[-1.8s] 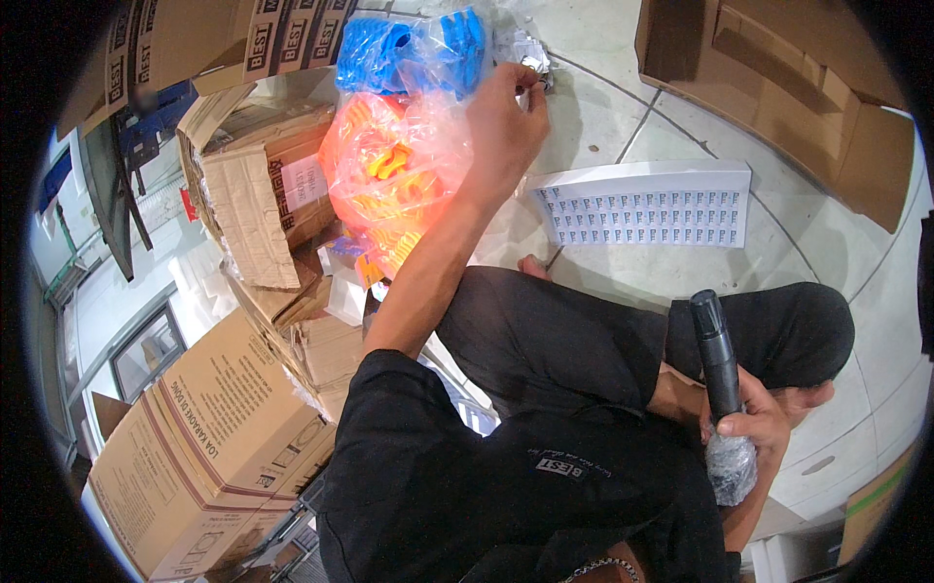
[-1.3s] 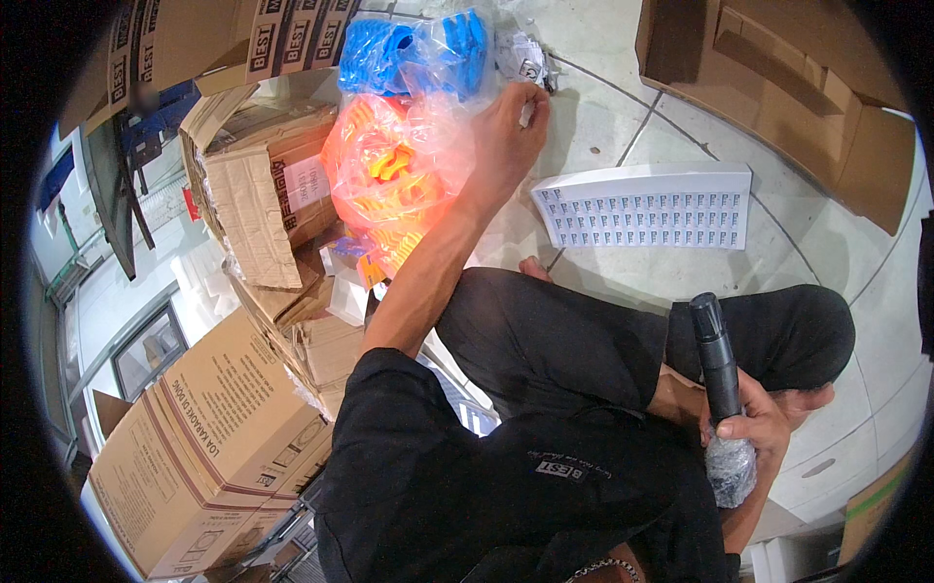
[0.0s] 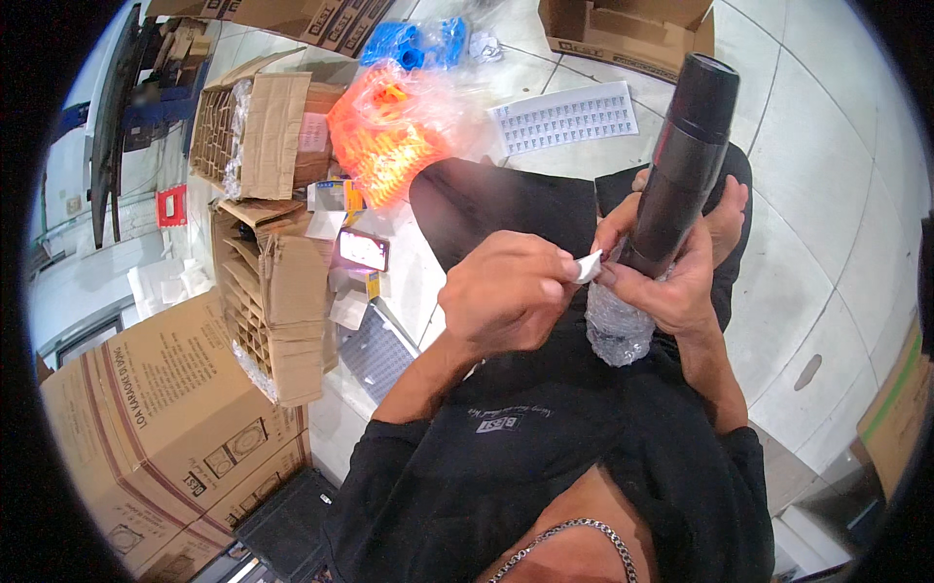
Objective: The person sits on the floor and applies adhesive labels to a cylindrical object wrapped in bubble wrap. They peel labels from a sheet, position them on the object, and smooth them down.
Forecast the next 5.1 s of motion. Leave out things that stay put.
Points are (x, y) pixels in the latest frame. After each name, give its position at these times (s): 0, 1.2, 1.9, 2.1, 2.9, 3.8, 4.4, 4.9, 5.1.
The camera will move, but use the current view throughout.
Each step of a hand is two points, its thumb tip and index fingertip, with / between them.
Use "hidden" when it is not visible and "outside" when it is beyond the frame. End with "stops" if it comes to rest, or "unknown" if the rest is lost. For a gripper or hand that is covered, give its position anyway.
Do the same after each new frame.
black microphone partly in bubble wrap: (660, 233) (628, 249) (618, 243) (632, 245) (631, 247) (641, 242) (645, 237) (637, 242) (634, 245)
small square black and silver sticker: (588, 267) (605, 207) (606, 211) (569, 197) (607, 193) (612, 192) (617, 199) stops
left hand: (570, 282)/(551, 280) (608, 205)/(590, 199) (590, 210)/(569, 211) (565, 207)/(549, 205) (607, 204)/(587, 202) (601, 205)/(591, 185) (599, 203)/(588, 178) (615, 203)/(597, 186) (611, 202)/(594, 192)
right hand: (600, 276)/(621, 183) (601, 248)/(623, 194) (605, 240)/(627, 195) (615, 240)/(638, 195) (619, 243)/(641, 201) (622, 237)/(648, 186) (628, 233)/(638, 192) (634, 199)/(627, 203) (633, 199)/(626, 209)

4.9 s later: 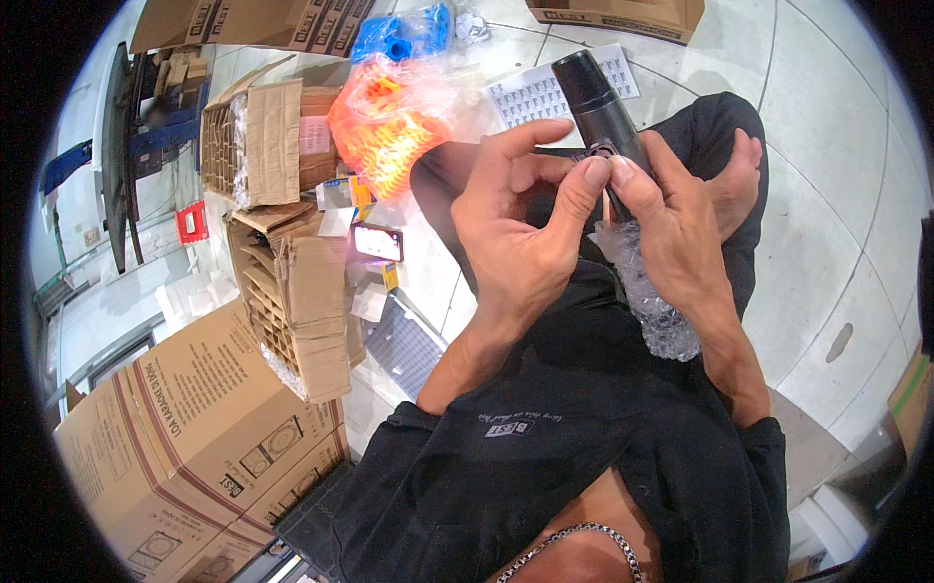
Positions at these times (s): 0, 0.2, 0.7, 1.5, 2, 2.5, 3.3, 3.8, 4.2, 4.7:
black microphone partly in bubble wrap: (632, 207) (630, 210) (604, 222) (621, 241) (651, 242) (636, 240) (658, 237) (649, 238) stops
small square black and silver sticker: (601, 157) (604, 161) (552, 243) (614, 208) (540, 217) (631, 193) (646, 200) (641, 200) (636, 212) (625, 206)
left hand: (595, 165)/(576, 149) (593, 165)/(575, 157) (527, 231)/(520, 233) (608, 195)/(589, 194) (552, 193)/(537, 198) (628, 181)/(609, 185) (621, 195)/(623, 194) (631, 201)/(622, 198) (625, 216)/(614, 219) (601, 208)/(607, 211)
right hand: (618, 159)/(620, 166) (618, 159)/(621, 173) (637, 153)/(633, 153) (640, 176)/(602, 203) (678, 167)/(663, 157) (660, 183)/(618, 169) (703, 183)/(646, 184) (652, 186)/(630, 194) (654, 190)/(659, 173) (703, 184)/(621, 186)

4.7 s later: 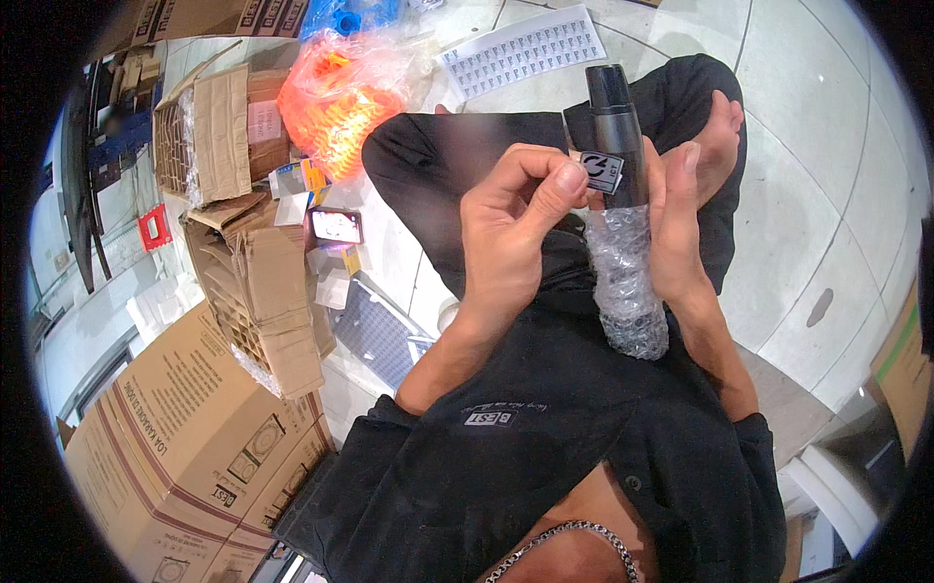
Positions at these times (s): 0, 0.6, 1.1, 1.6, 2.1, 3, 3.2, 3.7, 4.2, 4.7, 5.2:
black microphone partly in bubble wrap: (622, 207) (619, 207) (623, 205) (620, 207) (621, 209) (620, 212) (645, 214) (632, 216) (644, 217) (661, 220) (654, 212)
small square black and silver sticker: (600, 172) (609, 168) (589, 194) (607, 170) (600, 222) (612, 177) (580, 199) (630, 175) (614, 185) (606, 176) (648, 183)
left hand: (573, 174)/(580, 177) (600, 177)/(597, 185) (564, 197)/(569, 206) (588, 174)/(592, 183) (584, 212)/(575, 215) (610, 175)/(583, 178) (590, 202)/(561, 200) (634, 177)/(608, 178) (616, 191)/(592, 186) (609, 166)/(587, 166) (649, 188)/(619, 179)
right hand: (688, 147)/(592, 150) (636, 149)/(608, 166) (669, 140)/(726, 113) (627, 151)/(606, 173) (650, 137)/(718, 112) (638, 151)/(620, 140) (665, 140)/(721, 107) (648, 162)/(682, 119) (668, 163)/(647, 144) (691, 162)/(649, 162) (696, 157)/(648, 132)

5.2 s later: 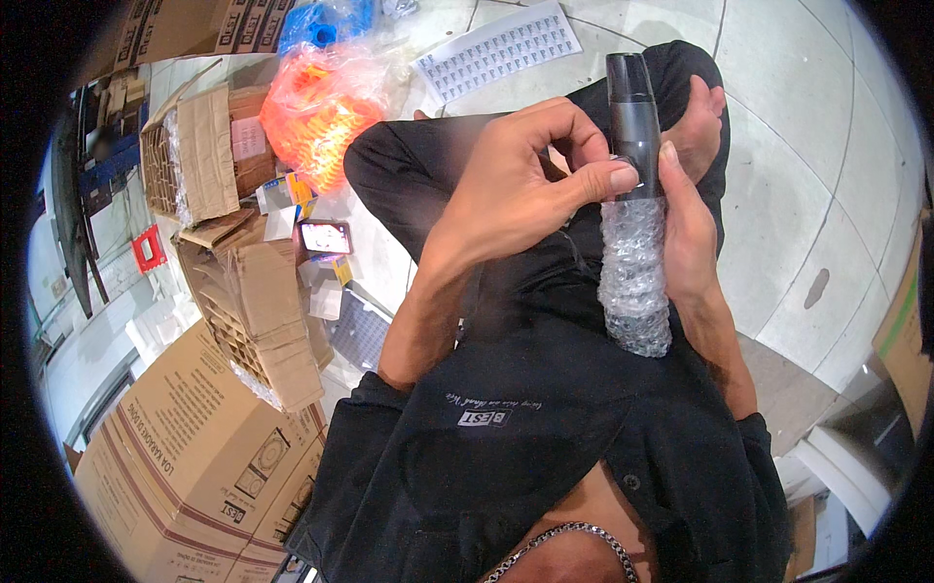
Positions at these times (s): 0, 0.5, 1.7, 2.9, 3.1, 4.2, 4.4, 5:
black microphone partly in bubble wrap: (635, 204) (623, 203) (639, 208) (639, 209) (636, 210) (625, 208) (633, 200) (653, 185)
small square black and silver sticker: (625, 175) (608, 200) (607, 177) (602, 168) (597, 169) (524, 138) (513, 132) (531, 163)
left hand: (625, 180)/(594, 173) (608, 210)/(573, 199) (603, 168)/(584, 175) (625, 182)/(581, 163) (611, 177)/(570, 163) (569, 149)/(512, 130) (558, 155)/(512, 127) (549, 193)/(502, 163)
right hand: (674, 145)/(624, 124) (664, 151)/(608, 145) (683, 156)/(625, 147) (674, 165)/(629, 132) (671, 164)/(626, 134) (656, 142)/(602, 146) (666, 138)/(612, 127) (602, 158)/(620, 113)

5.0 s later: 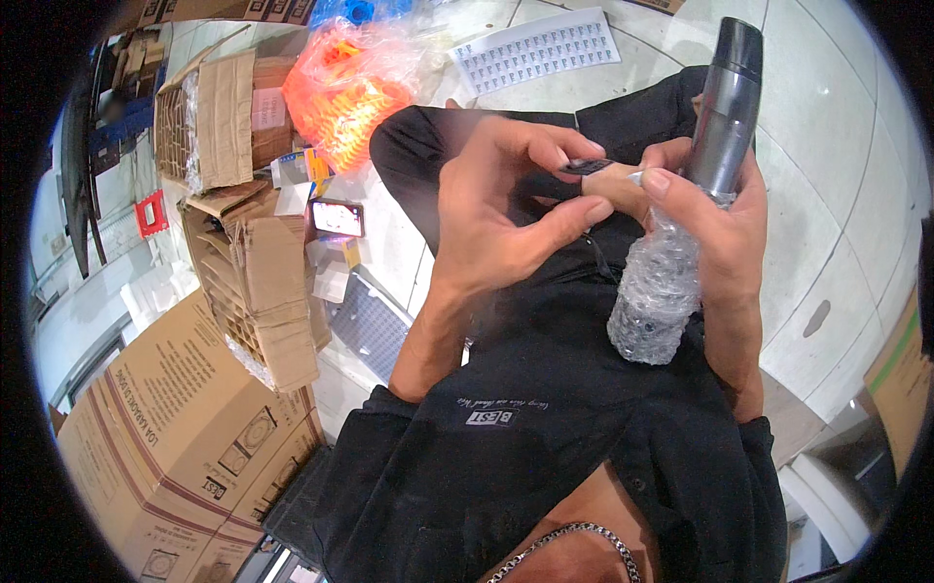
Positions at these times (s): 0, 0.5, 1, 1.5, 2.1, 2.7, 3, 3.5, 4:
black microphone partly in bubble wrap: (696, 204) (699, 209) (686, 211) (704, 211) (712, 222) (701, 214) (672, 199) (696, 176) (703, 177)
small square black and silver sticker: (587, 166) (600, 211) (599, 230) (601, 238) (592, 228) (599, 221) (586, 178) (436, 7) hidden
left hand: (599, 198)/(559, 162) (567, 220)/(576, 211) (572, 232)/(581, 218) (585, 239)/(578, 219) (581, 216)/(571, 202) (570, 231)/(576, 223) (565, 173)/(556, 149) (443, 4)/(436, 9) (450, 3)/outside
right hand: (654, 172)/(670, 130) (640, 206)/(662, 140) (618, 213)/(651, 112) (615, 230)/(661, 142) (630, 260)/(630, 186) (621, 240)/(682, 108) (613, 208)/(655, 113) (705, 200)/(665, 140) (719, 201)/(681, 180)

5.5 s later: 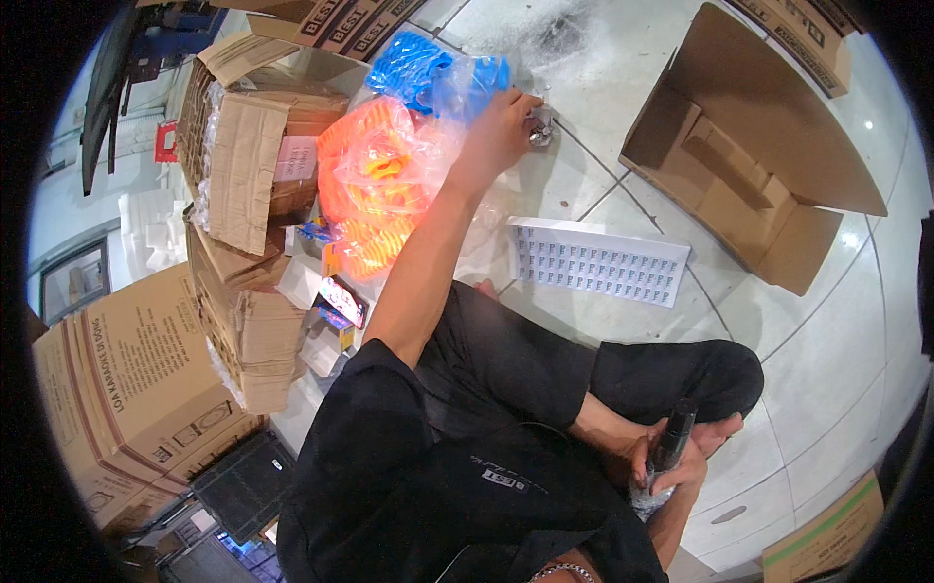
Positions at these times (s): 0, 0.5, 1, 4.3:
left hand: (533, 124)/(539, 108) (526, 130)/(529, 125) (526, 123)/(532, 116) (532, 144)/(530, 132)
right hand: (652, 499)/(648, 432) (650, 498)/(640, 448) (648, 501)/(637, 463) (651, 507)/(640, 478)

